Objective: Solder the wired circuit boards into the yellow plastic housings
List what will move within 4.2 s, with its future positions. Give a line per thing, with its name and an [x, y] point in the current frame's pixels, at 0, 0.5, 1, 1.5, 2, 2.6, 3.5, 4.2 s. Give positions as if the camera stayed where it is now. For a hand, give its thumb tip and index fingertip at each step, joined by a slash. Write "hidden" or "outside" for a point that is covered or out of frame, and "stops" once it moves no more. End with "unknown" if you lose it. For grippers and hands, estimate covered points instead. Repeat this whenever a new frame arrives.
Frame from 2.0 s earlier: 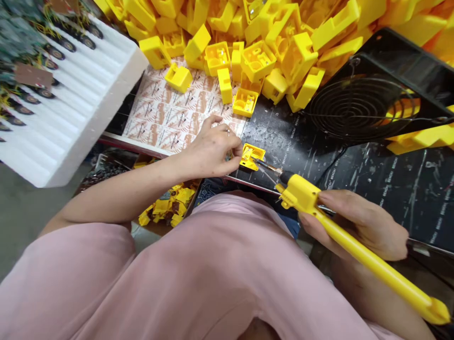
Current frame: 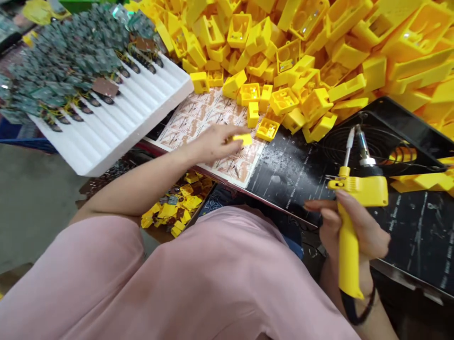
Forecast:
yellow soldering gun: [334, 188] [309, 170] [296, 157] [303, 169] [314, 178] [301, 174] [308, 172] [346, 204]
yellow plastic housing: [243, 140] [264, 164] [271, 171] [277, 181] [282, 186] [277, 183] [280, 181] [281, 181]
yellow plastic housing: [199, 82] [221, 111] [243, 140] [243, 153] [263, 175] stops
wired green circuit board: hidden hidden hidden hidden hidden hidden [228, 161] [242, 170]
left hand: [242, 136]/[250, 129] [233, 97]/[219, 105] [234, 138]/[235, 128] [250, 163]/[249, 140] [256, 180]/[272, 157] [149, 12]/[147, 32] [225, 148]/[236, 133] [250, 160]/[251, 162]

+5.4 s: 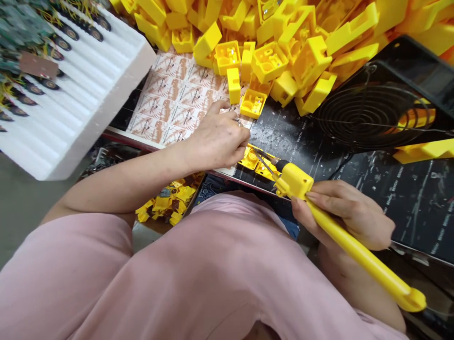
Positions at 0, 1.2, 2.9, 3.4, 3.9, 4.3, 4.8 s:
yellow soldering gun: [302, 191] [312, 155] hidden hidden [359, 181] [319, 165] [317, 156]
yellow plastic housing: [266, 168] [268, 167] [276, 166] [276, 166] [276, 166] [276, 166] [280, 163]
yellow plastic housing: [253, 103] [253, 103] [253, 103] [253, 103] [253, 103] [253, 103] [250, 155]
left hand: [242, 145]/[239, 151] [233, 146]/[237, 149] [239, 152]/[238, 154] [238, 152]/[238, 155] [250, 162]/[263, 146] [218, 147]/[227, 144] [230, 149]/[239, 153]
right hand: [293, 195]/[305, 206] [272, 175]/[274, 157] unknown

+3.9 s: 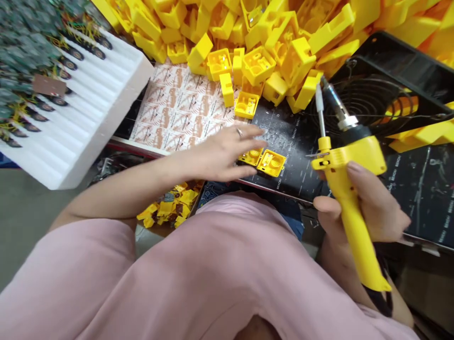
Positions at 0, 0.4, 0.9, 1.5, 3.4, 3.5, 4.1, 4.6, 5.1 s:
yellow soldering gun: [348, 170] [311, 159] [310, 150] [297, 146] [273, 135] [267, 132] [300, 161] [343, 174] [280, 183]
yellow plastic housing: [272, 163] [272, 163] [275, 160] [270, 162] [272, 160] [272, 160] [283, 162] stops
yellow plastic housing: [246, 105] [246, 105] [245, 155] [249, 150] [251, 158] [250, 157] [255, 159] stops
left hand: [246, 161]/[258, 145] [213, 149]/[223, 146] [226, 150]/[235, 153] [239, 117]/[236, 82] unknown
right hand: [309, 191]/[340, 165] [276, 175]/[282, 164] [271, 171]/[279, 156] [255, 173]/[265, 147] [245, 166]/[246, 141] [241, 165]/[241, 142] [270, 172]/[269, 172] [416, 230]/[375, 155] [275, 189]/[287, 176]

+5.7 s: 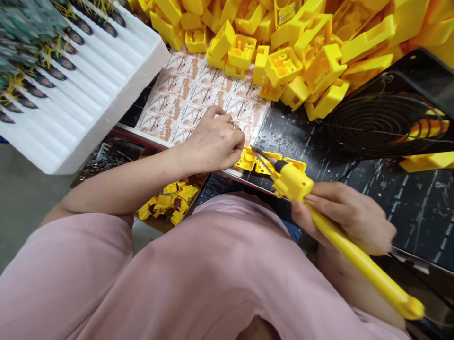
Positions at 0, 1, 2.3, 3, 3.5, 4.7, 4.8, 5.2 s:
yellow soldering gun: [299, 190] [307, 196] [287, 195] [310, 184] [325, 176] [318, 173] [319, 174] [314, 173]
bunch of wired circuit boards: hidden hidden hidden hidden hidden [52, 19] outside [97, 43]
left hand: [236, 146]/[235, 150] [223, 142]/[226, 145] [233, 154]/[231, 158] [211, 119]/[215, 128] [49, 17]/outside [65, 14]/[47, 6] outside unknown
right hand: [290, 194]/[301, 203] [296, 200]/[322, 192] [282, 210]/[296, 214] unknown

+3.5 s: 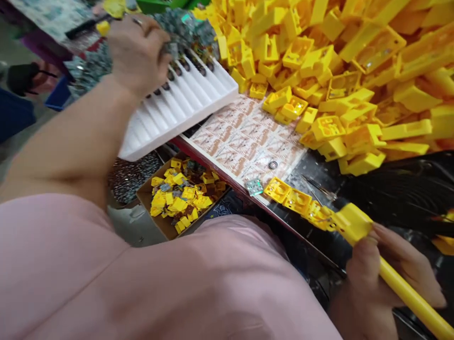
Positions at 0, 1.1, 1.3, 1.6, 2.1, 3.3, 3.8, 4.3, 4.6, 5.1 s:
yellow soldering gun: [358, 231] [349, 226] [349, 227] [346, 225] [366, 228] [325, 186] [330, 207] [335, 232] [338, 250] [337, 248]
yellow plastic housing: [322, 216] [322, 216] [322, 216] [322, 216] [322, 216] [304, 205] [312, 207] stops
yellow plastic housing: [299, 202] [299, 202] [299, 202] [299, 202] [299, 202] [291, 194] stops
yellow plastic housing: [277, 190] [277, 190] [277, 190] [277, 190] [277, 190] [269, 178] [268, 183] hidden hidden hidden
wired green circuit board: [254, 187] [254, 187] [254, 187] [254, 187] [254, 187] [257, 175] hidden hidden hidden hidden
bunch of wired circuit boards: hidden [174, 62] [144, 38] [203, 85] [262, 133] stops
left hand: [171, 60]/[163, 39] [181, 60]/[173, 54] [151, 28]/[154, 36] unknown
right hand: [360, 238]/[385, 230] [346, 231]/[365, 224] [349, 231]/[361, 224] [342, 227]/[362, 220] [327, 231]/[329, 220] [286, 200]/[296, 186] unknown

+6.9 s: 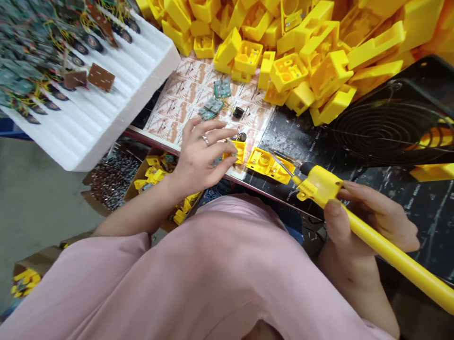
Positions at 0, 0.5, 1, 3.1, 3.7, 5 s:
yellow soldering gun: hidden hidden [315, 196] [321, 166] [323, 162] [325, 161]
yellow plastic housing: [260, 161] [260, 161] [260, 161] [279, 167] [280, 164] [269, 166]
yellow plastic housing: [289, 73] [289, 73] [289, 73] [289, 73] [241, 151] [240, 160]
left hand: [233, 155]/[233, 153] [251, 148]/[249, 156] [251, 148]/[246, 155] [218, 148]/[220, 133] [239, 171]/[244, 138] [227, 64]/[231, 69]

